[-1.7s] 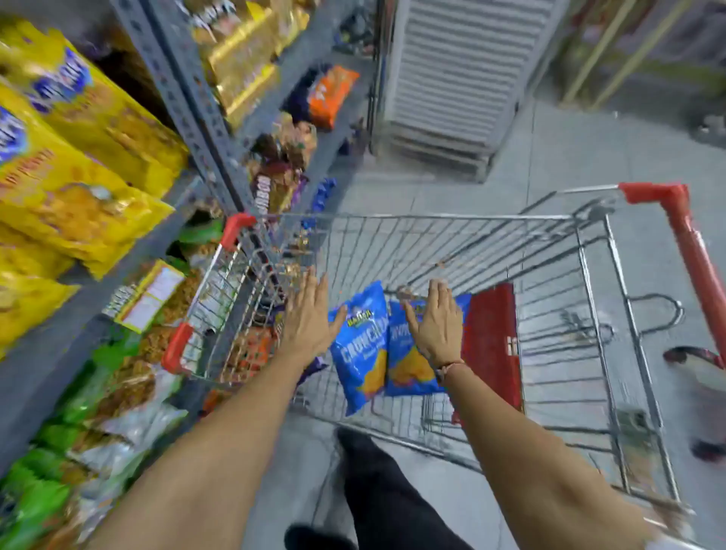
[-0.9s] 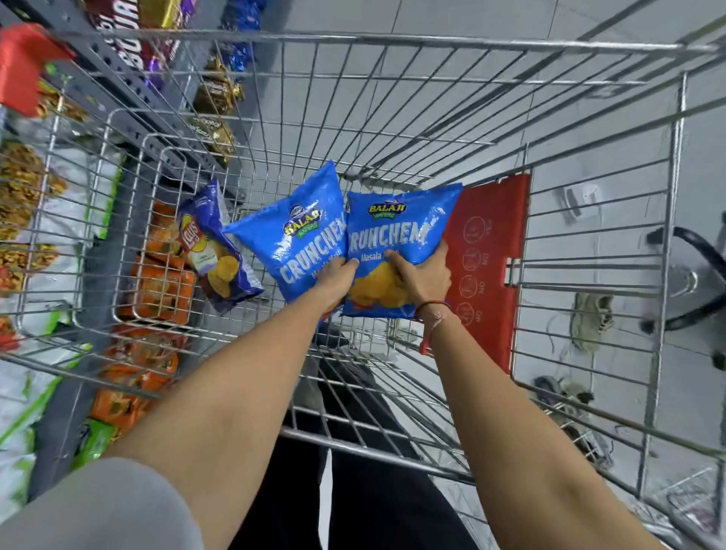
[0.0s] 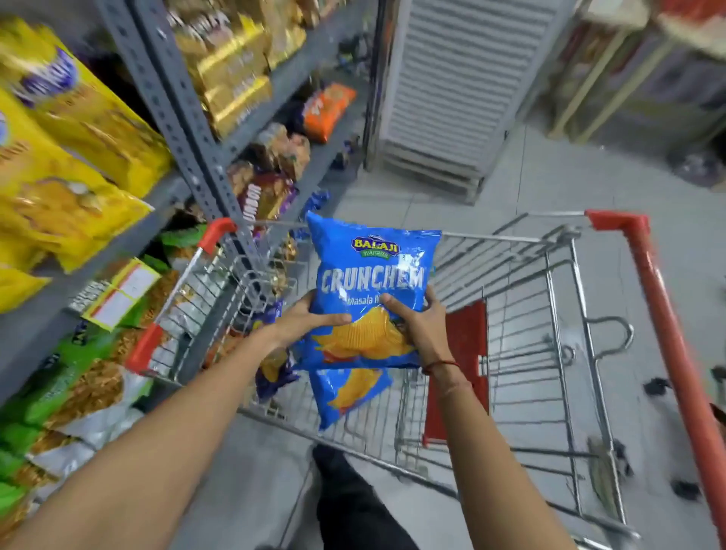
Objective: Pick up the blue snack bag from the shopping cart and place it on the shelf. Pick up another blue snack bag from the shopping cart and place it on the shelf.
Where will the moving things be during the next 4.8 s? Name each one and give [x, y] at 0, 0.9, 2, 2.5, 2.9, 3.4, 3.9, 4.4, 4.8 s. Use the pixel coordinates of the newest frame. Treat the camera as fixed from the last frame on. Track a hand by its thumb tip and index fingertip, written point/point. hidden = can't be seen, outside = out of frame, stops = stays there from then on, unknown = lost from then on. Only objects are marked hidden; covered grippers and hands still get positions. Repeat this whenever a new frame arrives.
blue Balaji Crunchem snack bag: [344, 386] [344, 386] hidden hidden [337, 345] [339, 347] [355, 339] [315, 241] hidden

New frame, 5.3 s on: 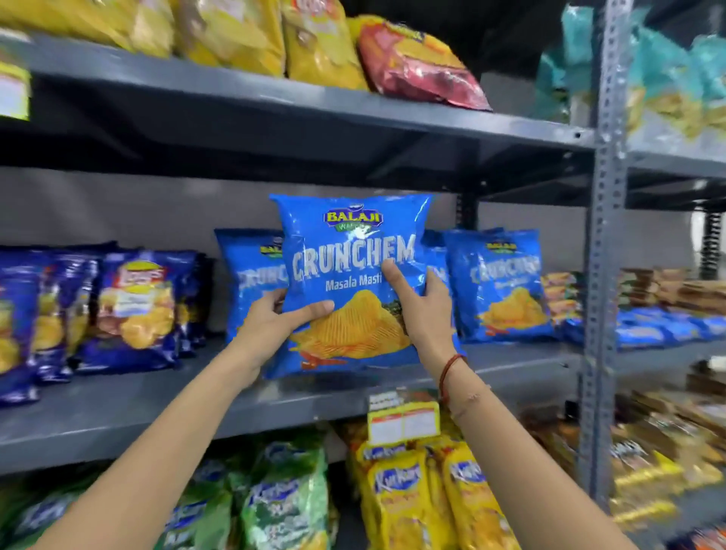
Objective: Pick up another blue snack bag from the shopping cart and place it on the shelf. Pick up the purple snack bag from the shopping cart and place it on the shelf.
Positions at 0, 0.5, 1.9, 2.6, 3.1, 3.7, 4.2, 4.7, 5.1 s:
blue Balaji Crunchem snack bag: [352, 284] [292, 313] hidden hidden hidden [291, 315] stops
purple Lay's snack bag: outside outside outside outside outside [526, 472] [286, 298] [138, 303] [126, 321]
left hand: [331, 305]/[319, 293] [277, 316]/[251, 313] outside outside outside [365, 440]/[368, 427] [105, 389]/[103, 373] [79, 436]/[80, 418] [87, 444]/[79, 425]
right hand: [389, 263]/[397, 269] [319, 285]/[347, 288] outside outside outside [516, 526]/[519, 484] [267, 346]/[289, 314] [121, 338]/[152, 316] [109, 351]/[141, 331]

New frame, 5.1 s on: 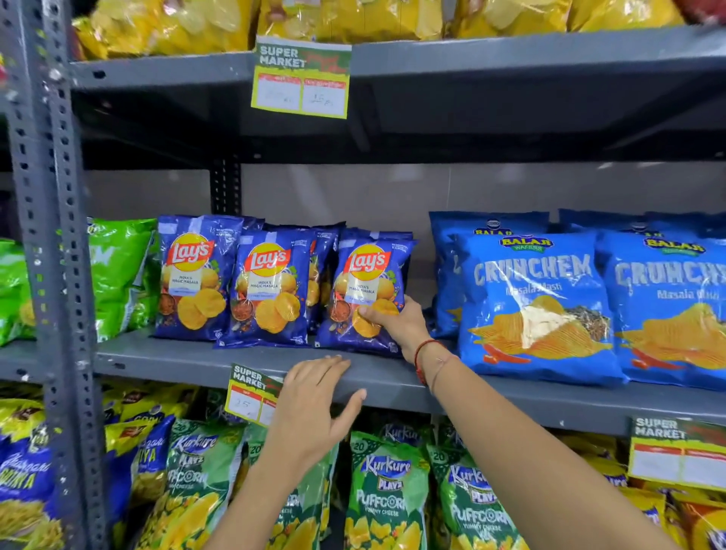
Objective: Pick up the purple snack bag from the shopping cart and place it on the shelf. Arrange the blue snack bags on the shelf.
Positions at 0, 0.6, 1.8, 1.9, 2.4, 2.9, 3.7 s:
blue Balaji Crunchem snack bag: [535, 306] [535, 306] [530, 303] [532, 302] [505, 288] [507, 291] [501, 293]
left hand: [362, 391]/[346, 373] [366, 401]/[347, 374] [505, 335]/[462, 300] [522, 346]/[495, 318] [494, 339]/[459, 296] [494, 323]/[437, 283] [671, 361]/[596, 292]
right hand: [357, 315]/[374, 302] [355, 308]/[382, 300] [562, 317]/[614, 288] [567, 335]/[606, 305] [529, 347]/[552, 304] [554, 327]/[600, 278] [704, 362]/outside

